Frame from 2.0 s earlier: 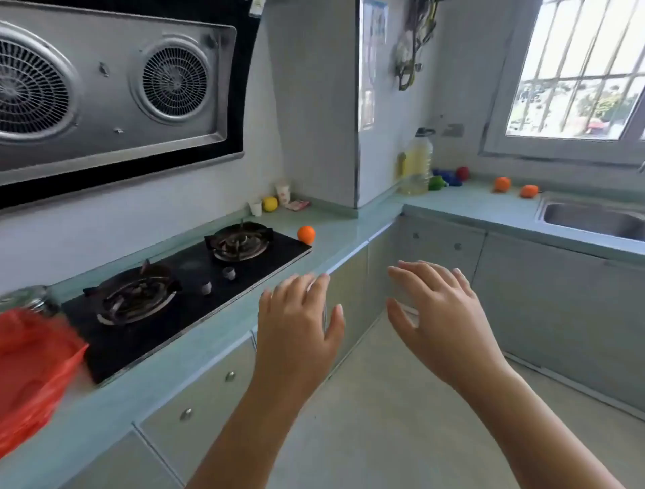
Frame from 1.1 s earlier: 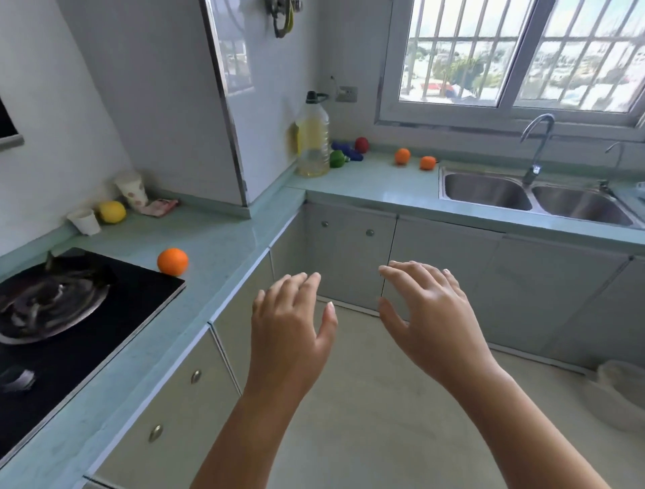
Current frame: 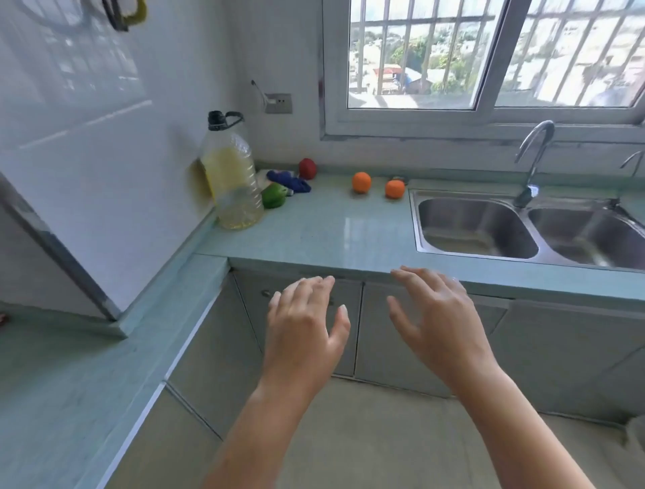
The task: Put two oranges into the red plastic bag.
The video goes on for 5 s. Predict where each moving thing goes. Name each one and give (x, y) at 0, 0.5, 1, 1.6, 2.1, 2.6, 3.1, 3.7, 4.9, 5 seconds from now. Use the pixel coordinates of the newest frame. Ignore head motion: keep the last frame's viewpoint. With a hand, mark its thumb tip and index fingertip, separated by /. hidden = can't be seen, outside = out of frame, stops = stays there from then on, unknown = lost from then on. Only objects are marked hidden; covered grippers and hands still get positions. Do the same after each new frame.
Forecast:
orange: (362, 182) (362, 182) (362, 182) (362, 182) (363, 181) (363, 187) (360, 177) (327, 179) (284, 281) (288, 299)
orange: (395, 189) (395, 189) (395, 189) (395, 189) (394, 187) (393, 190) (389, 185) (355, 175) (299, 236) (295, 250)
left hand: (340, 306)/(330, 282) (331, 220)/(328, 213) (323, 194)/(322, 192) (359, 170)/(356, 171) (367, 183)/(364, 176) (369, 188)/(366, 177) (368, 175)/(362, 163) (336, 174)/(323, 161) (300, 262)/(267, 267) (304, 277)/(269, 285)
right hand: (393, 296)/(396, 275) (346, 208)/(353, 204) (338, 185)/(346, 184) (383, 174)/(388, 170) (390, 187)/(397, 181) (386, 189)/(395, 179) (381, 185)/(390, 172) (347, 178)/(353, 160) (305, 246)/(282, 223) (302, 264)/(276, 236)

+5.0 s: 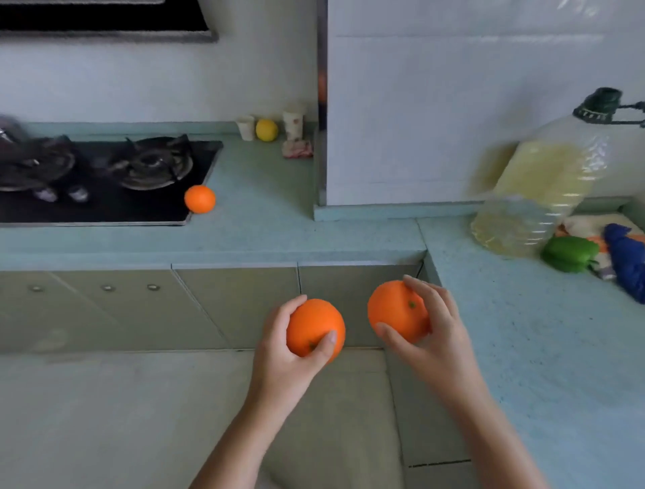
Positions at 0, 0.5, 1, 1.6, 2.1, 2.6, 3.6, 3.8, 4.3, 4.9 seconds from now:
orange: (315, 329) outside outside outside outside outside outside outside outside outside
orange: (398, 312) (82, 336) outside outside outside outside outside outside outside outside
left hand: (336, 337)/(311, 297) outside outside outside outside outside outside outside outside outside
right hand: (373, 328)/(396, 277) (64, 365)/(61, 303) outside outside outside outside outside outside outside outside

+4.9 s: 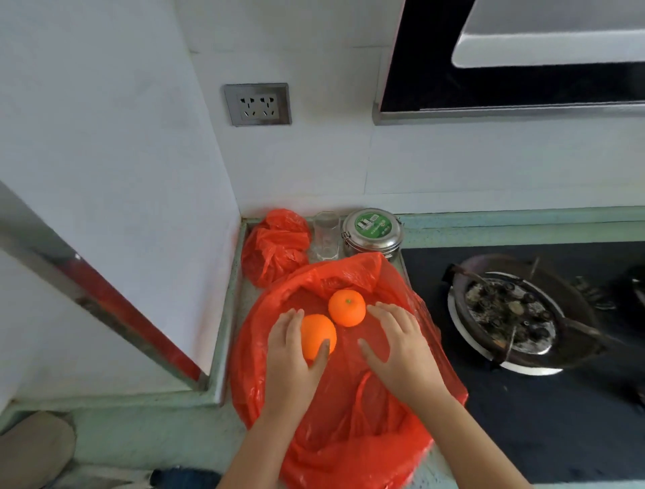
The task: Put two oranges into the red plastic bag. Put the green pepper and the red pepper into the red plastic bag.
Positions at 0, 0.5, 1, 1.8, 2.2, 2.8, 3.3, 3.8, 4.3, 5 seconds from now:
left hand: (325, 340)/(302, 312) (351, 434)/(346, 391) outside unknown
right hand: (359, 337)/(366, 309) (396, 453)/(407, 411) outside unknown

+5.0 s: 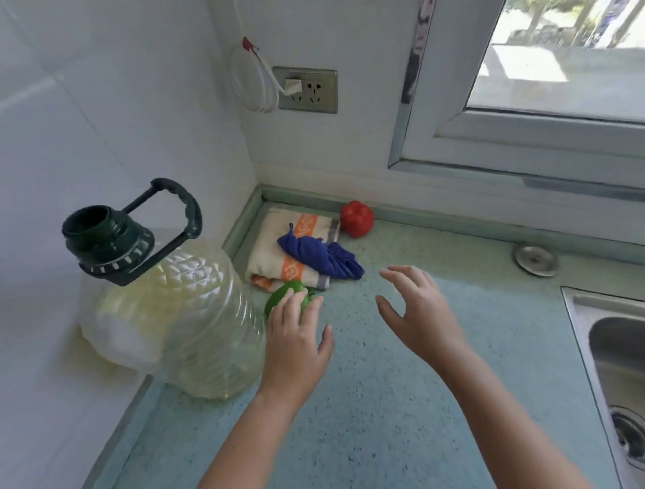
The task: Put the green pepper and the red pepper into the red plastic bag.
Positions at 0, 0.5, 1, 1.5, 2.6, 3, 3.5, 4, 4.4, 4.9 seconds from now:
green bell pepper: (287, 299) (287, 299) (300, 303) (301, 301) (333, 323) (336, 406) outside hidden hidden hidden
red bell pepper: (356, 219) (356, 219) (354, 217) (354, 217) (400, 330) (407, 386) (412, 478) outside hidden hidden
left hand: (326, 325)/(315, 304) (318, 311)/(305, 287) (316, 325)/(301, 288) (316, 328)/(303, 289) (351, 337)/(336, 301) (366, 417)/(343, 363) outside unknown
right hand: (379, 299)/(382, 275) (360, 242)/(366, 220) (347, 228)/(356, 203) (345, 228)/(351, 202) (385, 349)/(405, 306) (392, 403)/(412, 364) outside/(419, 477) outside unknown

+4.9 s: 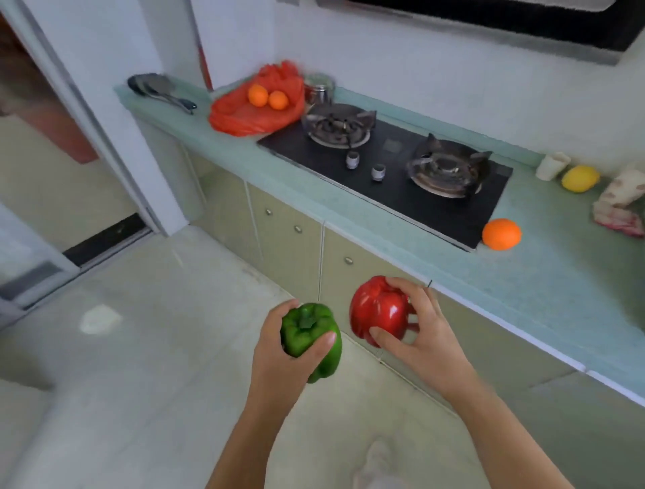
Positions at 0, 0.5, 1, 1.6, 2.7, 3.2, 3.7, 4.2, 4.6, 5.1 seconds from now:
green bell pepper: (311, 340) (244, 226) (215, 175) (143, 114) (239, 101) (252, 111) (253, 106) stops
red bell pepper: (379, 312) (281, 204) (258, 159) (181, 105) (267, 100) (277, 108) (279, 105) (286, 103) stops
left hand: (334, 335)/(306, 301) (258, 211)/(231, 191) (224, 156)/(203, 143) (140, 89)/(133, 91) (243, 88)/(239, 84) (258, 100)/(253, 95) (259, 91)/(255, 91) (251, 82)/(250, 78) (241, 72)/(248, 68) (230, 81)/(243, 80)
right hand: (370, 334)/(385, 285) (274, 216)/(278, 174) (247, 158)/(255, 135) (166, 104)/(174, 79) (256, 89)/(272, 81) (267, 96)/(285, 92) (271, 93)/(289, 88) (266, 86)/(281, 78) (249, 77)/(264, 73) (237, 102)/(250, 90)

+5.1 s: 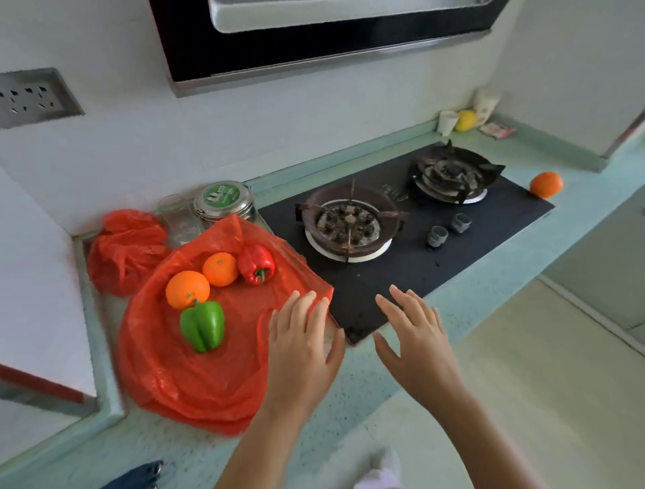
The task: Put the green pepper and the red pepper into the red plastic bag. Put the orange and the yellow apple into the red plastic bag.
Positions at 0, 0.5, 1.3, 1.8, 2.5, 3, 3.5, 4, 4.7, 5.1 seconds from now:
orange: (546, 184) (546, 184) (546, 184) (546, 184) (546, 184) (539, 167) (512, 135) (483, 125) (527, 124) (582, 142)
yellow apple: (465, 120) (465, 120) (465, 120) (465, 120) (465, 120) (465, 120) (465, 120) (464, 120) (514, 120) (588, 121)
left hand: (336, 328)/(323, 301) (529, 325)/(511, 298) outside (623, 191)/(601, 188) (563, 196)/(552, 177) (549, 168)/(525, 158) (521, 132)/(497, 128) (492, 120)/(470, 118) (532, 118)/(516, 113) (594, 136)/(566, 130)
right hand: (376, 337)/(379, 298) (562, 345)/(579, 311) outside outside (594, 170)/(592, 156) (551, 157)/(542, 147) (505, 131)/(497, 120) (465, 124)/(462, 108) (516, 125)/(511, 107) (589, 132)/(590, 103)

